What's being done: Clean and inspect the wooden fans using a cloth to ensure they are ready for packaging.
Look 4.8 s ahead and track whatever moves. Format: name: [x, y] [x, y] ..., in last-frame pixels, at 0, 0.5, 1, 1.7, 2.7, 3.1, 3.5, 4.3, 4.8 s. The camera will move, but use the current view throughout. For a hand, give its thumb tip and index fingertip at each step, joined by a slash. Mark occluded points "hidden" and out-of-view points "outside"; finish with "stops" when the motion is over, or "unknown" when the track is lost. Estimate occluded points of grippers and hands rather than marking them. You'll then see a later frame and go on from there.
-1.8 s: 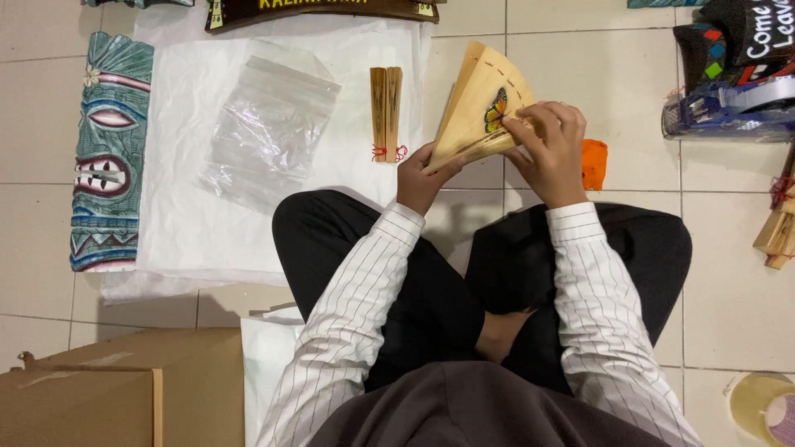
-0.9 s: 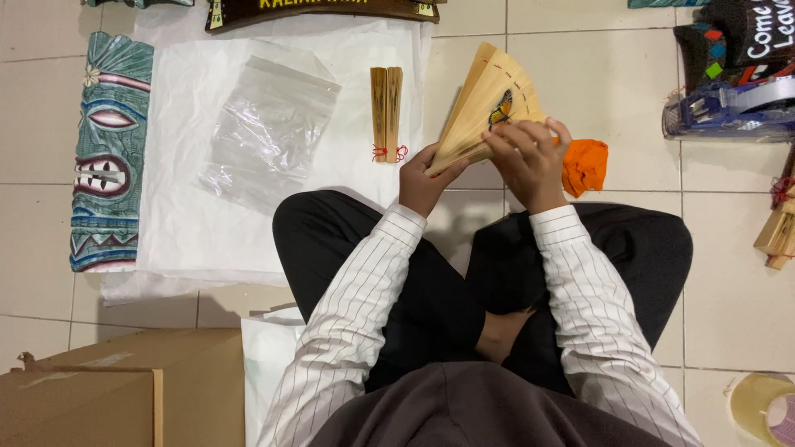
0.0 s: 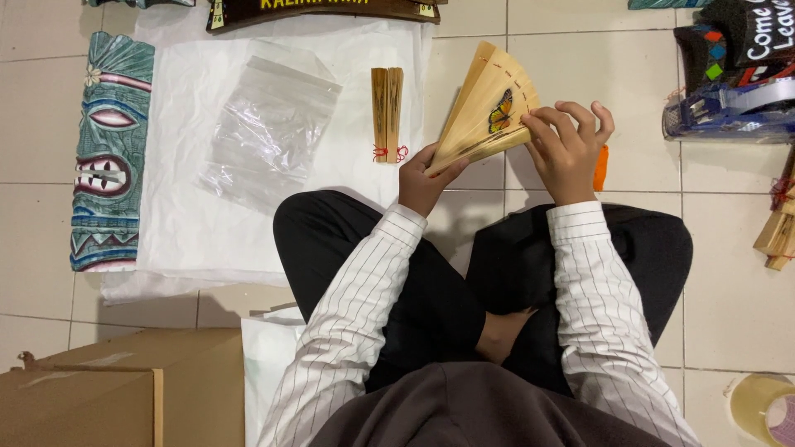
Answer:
right hand: [525, 125]/[523, 117] [532, 120]/[533, 114] [532, 120]/[534, 118] [531, 123]/[532, 122] [531, 124]/[535, 112] [534, 125]/[538, 121] [529, 132]/[533, 120] [528, 131]/[530, 122] [510, 134]/[510, 126]

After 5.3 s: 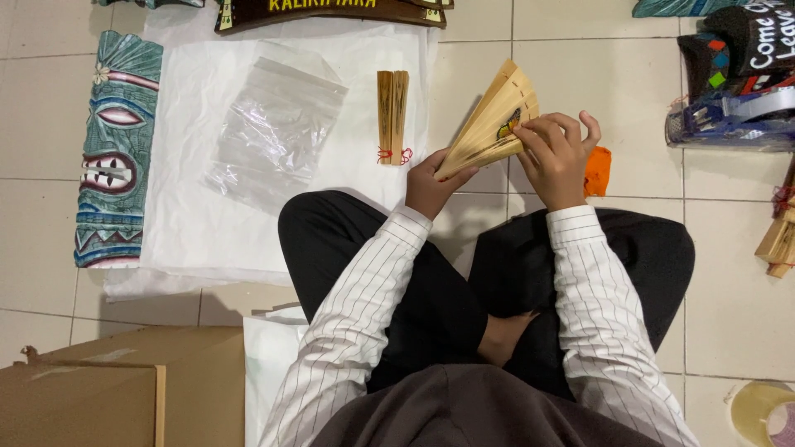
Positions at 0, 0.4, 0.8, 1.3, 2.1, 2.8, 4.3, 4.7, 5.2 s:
right hand: [513, 138]/[514, 131] [507, 139]/[506, 135] [499, 147]/[499, 137] [492, 148]/[489, 145] [482, 154]/[482, 154] [533, 127]/[533, 117] [534, 131]/[539, 118] [538, 133]/[541, 126] [520, 138]/[519, 129]

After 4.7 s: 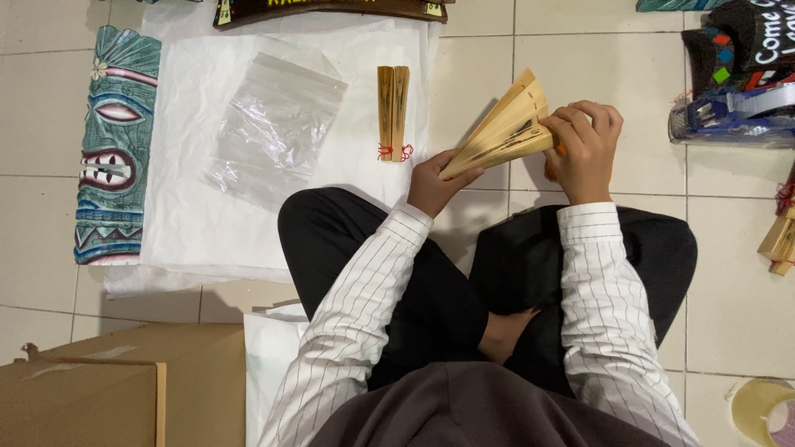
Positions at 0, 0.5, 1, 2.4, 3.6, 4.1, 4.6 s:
right hand: [540, 128]/[544, 122] [522, 134]/[522, 124] [524, 128]/[523, 123] [481, 152]/[473, 150] [491, 148]/[485, 143] [505, 139]/[500, 129] [543, 111]/[539, 102]

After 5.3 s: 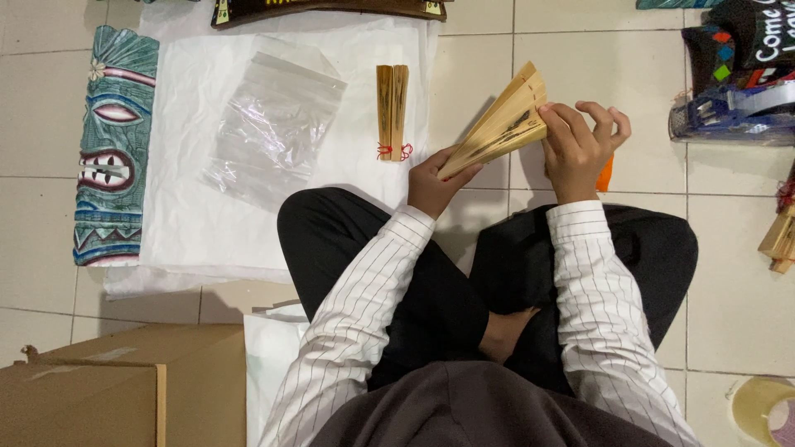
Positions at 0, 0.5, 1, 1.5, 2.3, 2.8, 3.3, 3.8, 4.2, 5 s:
wooden folding fan with butterfly print: [502, 123] [503, 127] [506, 136] [509, 138] [509, 140] [510, 142] [508, 136] [512, 137] [522, 130] [527, 130]
left hand: [480, 167]/[464, 146] [484, 169]/[467, 145] [488, 173]/[475, 151] [489, 174]/[478, 150] [490, 177]/[479, 147] [488, 177]/[481, 148] [485, 174]/[477, 146] stops
right hand: [540, 113]/[541, 109] [571, 105]/[542, 100] [551, 117]/[546, 115] [557, 110]/[546, 111] [554, 113]/[549, 115] [552, 117]/[549, 117] [547, 113]/[542, 107] [548, 116]/[549, 122] [558, 109]/[557, 112] [540, 116]/[546, 120]

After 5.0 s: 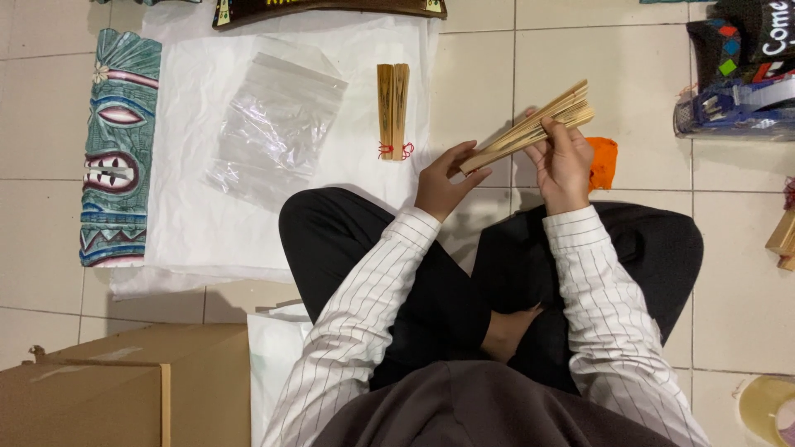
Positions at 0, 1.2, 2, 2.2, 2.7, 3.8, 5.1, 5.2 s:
wooden folding fan with butterfly print: [530, 129] [533, 125] [536, 126] [527, 124] [534, 147] [534, 149] [531, 143] [532, 140]
left hand: [489, 171]/[475, 143] [483, 163]/[483, 148] [494, 177]/[490, 168] [491, 176]/[488, 168] [499, 190]/[496, 177] [499, 188]/[498, 179] [497, 180]/[495, 171] [496, 180]/[494, 169]
right hand: [544, 115]/[550, 119] [515, 135]/[528, 119] [513, 138]/[522, 118] [507, 137]/[519, 113] [577, 104]/[576, 98] [576, 102]/[576, 94] [545, 115]/[557, 105] [544, 114]/[554, 103]

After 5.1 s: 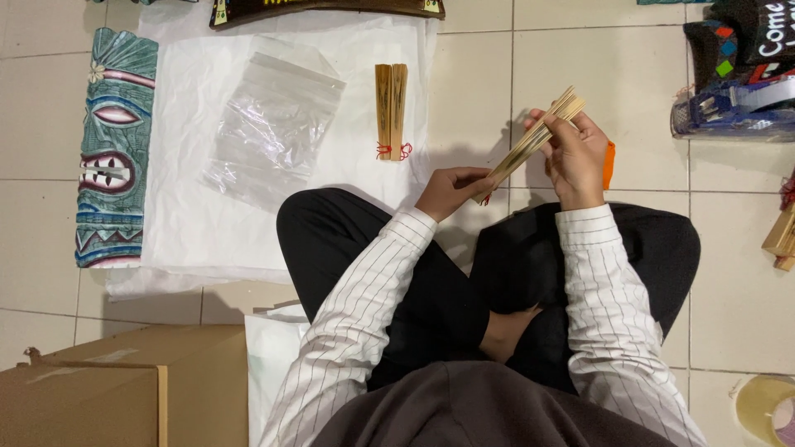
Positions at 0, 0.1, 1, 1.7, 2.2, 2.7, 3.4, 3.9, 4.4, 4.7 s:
wooden folding fan with butterfly print: [529, 143] [531, 140] [510, 138] [523, 129] [522, 128] [526, 123] [532, 137] [537, 143] [540, 130] [541, 132]
left hand: [495, 180]/[493, 170] [494, 179]/[492, 169] [486, 169]/[483, 154] [495, 172]/[491, 167] [491, 174]/[490, 170] [493, 178]/[490, 170] [495, 183]/[493, 175] [497, 185]/[494, 177] [486, 175]/[485, 164] [483, 173]/[480, 156]
right hand: [543, 115]/[555, 105] [542, 114]/[553, 103] [496, 143]/[517, 123] [512, 132]/[529, 115] [505, 137]/[533, 102] [506, 137]/[533, 104] [575, 103]/[576, 90] [585, 102]/[585, 94] [606, 116]/[589, 76] [588, 130]/[592, 81]

